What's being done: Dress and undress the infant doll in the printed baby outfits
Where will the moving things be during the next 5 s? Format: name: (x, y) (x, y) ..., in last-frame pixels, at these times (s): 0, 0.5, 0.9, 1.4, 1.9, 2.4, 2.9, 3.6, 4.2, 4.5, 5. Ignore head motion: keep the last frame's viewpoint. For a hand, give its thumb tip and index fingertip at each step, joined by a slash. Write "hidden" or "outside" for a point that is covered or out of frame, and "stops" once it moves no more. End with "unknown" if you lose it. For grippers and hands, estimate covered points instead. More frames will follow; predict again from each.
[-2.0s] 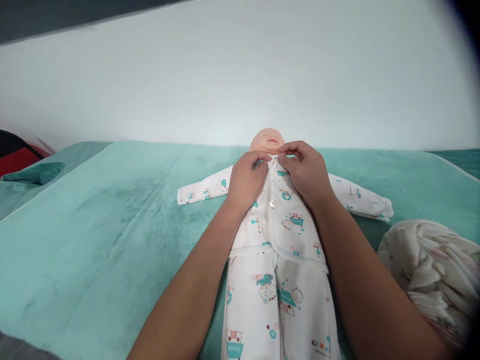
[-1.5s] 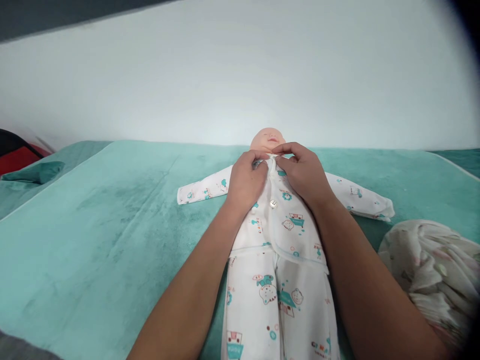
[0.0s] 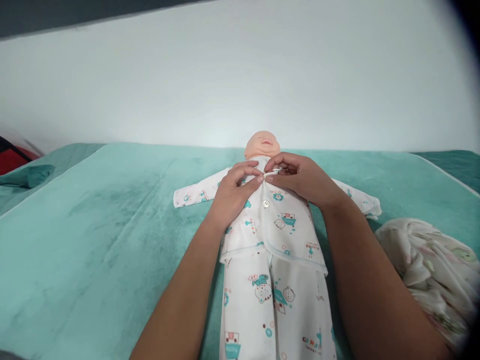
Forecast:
teal-print baby shirt: (270, 215) (270, 215) (270, 219) (271, 220) (284, 220) (320, 217) (221, 234) (218, 220) stops
left hand: (263, 178)/(265, 178) (265, 176)/(263, 181) (265, 194)/(267, 196) (267, 206)/(265, 207) (251, 181)/(240, 191) (207, 201)/(214, 193) (219, 179)/(228, 170) (212, 177)/(218, 171) (212, 177)/(218, 171) (213, 177)/(219, 171) (218, 174)/(220, 174)
right hand: (268, 178)/(268, 173) (272, 170)/(270, 171) (273, 200)/(270, 195) (273, 202)/(270, 199) (267, 177)/(277, 192) (307, 179)/(311, 180) (292, 167)/(281, 165) (313, 170)/(301, 167) (313, 171)/(302, 169) (309, 174)/(298, 173) (297, 165)/(296, 176)

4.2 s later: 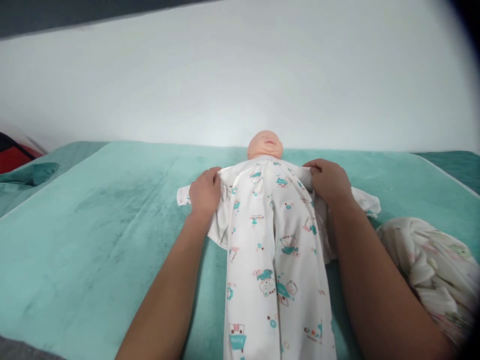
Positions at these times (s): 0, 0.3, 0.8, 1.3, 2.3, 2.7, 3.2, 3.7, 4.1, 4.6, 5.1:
infant doll: (269, 195) (269, 195) (269, 195) (267, 199) (291, 194) (293, 195) (274, 198) (269, 195) stops
teal-print baby shirt: (221, 217) (221, 218) (220, 218) (222, 220) (233, 214) (235, 215) (227, 219) (224, 217) (224, 216) (223, 217) (320, 223)
left hand: (215, 175)/(220, 169) (216, 175)/(221, 170) (221, 172)/(223, 172) (219, 173)/(222, 174) (207, 179)/(215, 179) (206, 184)/(212, 186) (212, 187)/(215, 163) (217, 182)/(215, 168) (217, 183)/(215, 168) (217, 183)/(215, 168) (247, 170)/(254, 159)
right hand: (314, 170)/(304, 168) (311, 173)/(300, 172) (299, 164)/(298, 175) (229, 180)/(232, 179) (248, 166)/(254, 166) (252, 162)/(260, 164) (231, 172)/(236, 171) (273, 158)/(265, 156) (322, 180)/(311, 169) (320, 176)/(314, 175) (318, 174)/(313, 173)

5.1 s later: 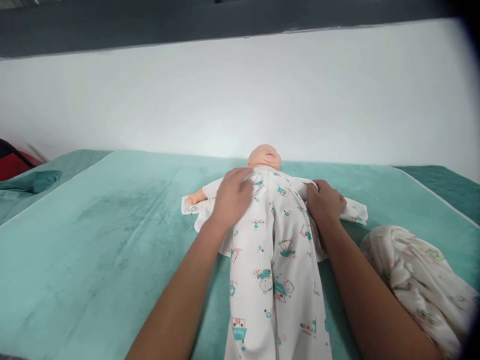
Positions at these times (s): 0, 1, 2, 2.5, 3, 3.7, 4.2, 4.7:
infant doll: (269, 203) (248, 190) (245, 191) (256, 195) stops
teal-print baby pants: (274, 265) (274, 265) (274, 265) (261, 251) (261, 257) (266, 291) (270, 298) (270, 314)
left hand: (249, 181)/(255, 171) (290, 192)/(291, 187) (297, 187)/(294, 181) (239, 177)/(239, 175) (248, 183)/(243, 189) (236, 217)/(226, 220) (229, 233)/(226, 232) (236, 257)/(224, 259)
right hand: (313, 185)/(308, 184) (313, 183)/(308, 184) (346, 176)/(345, 168) (277, 182)/(273, 174) unknown

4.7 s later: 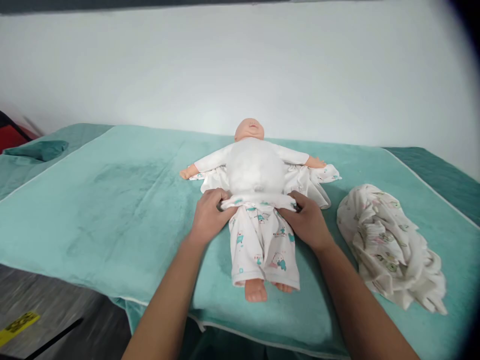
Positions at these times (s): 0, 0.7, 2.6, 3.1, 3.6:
teal-print baby pants: (262, 238) (262, 239) (250, 355) (257, 294) hidden
left hand: (236, 205)/(227, 206) (237, 237)/(230, 234) outside unknown
right hand: (279, 208)/(287, 211) (287, 239)/(293, 241) outside unknown

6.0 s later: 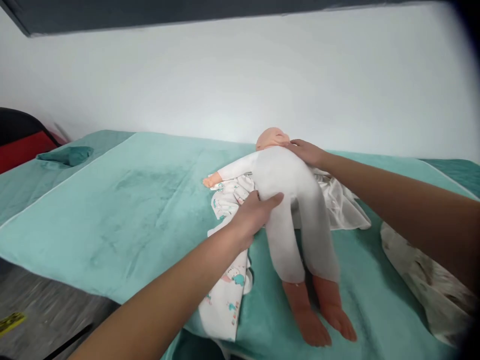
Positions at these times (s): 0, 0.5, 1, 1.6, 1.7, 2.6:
infant doll: (287, 183) (210, 162) (187, 162) stops
teal-print baby shirt: (337, 205) (337, 205) (337, 205) (308, 214) (315, 228) (317, 342)
teal-print baby pants: (227, 280) (227, 280) (227, 280) (249, 249) (253, 250) (266, 269)
left hand: (287, 191)/(280, 192) (190, 158)/(197, 165) (167, 171)/(166, 162) (240, 225)/(259, 208) (258, 219)/(274, 199) (309, 344)/(273, 267)

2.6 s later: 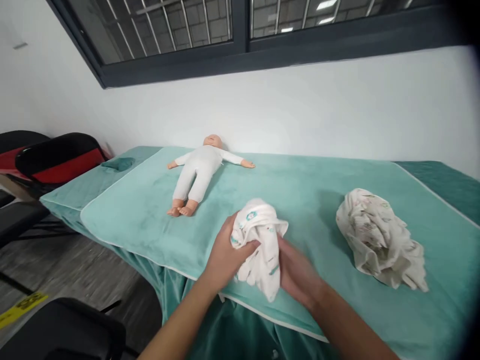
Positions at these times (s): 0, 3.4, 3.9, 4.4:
cream printed baby shirt: (371, 225) (371, 225) (371, 225) (364, 211)
cream printed baby pants: (386, 249) (386, 249) (386, 249) (371, 250)

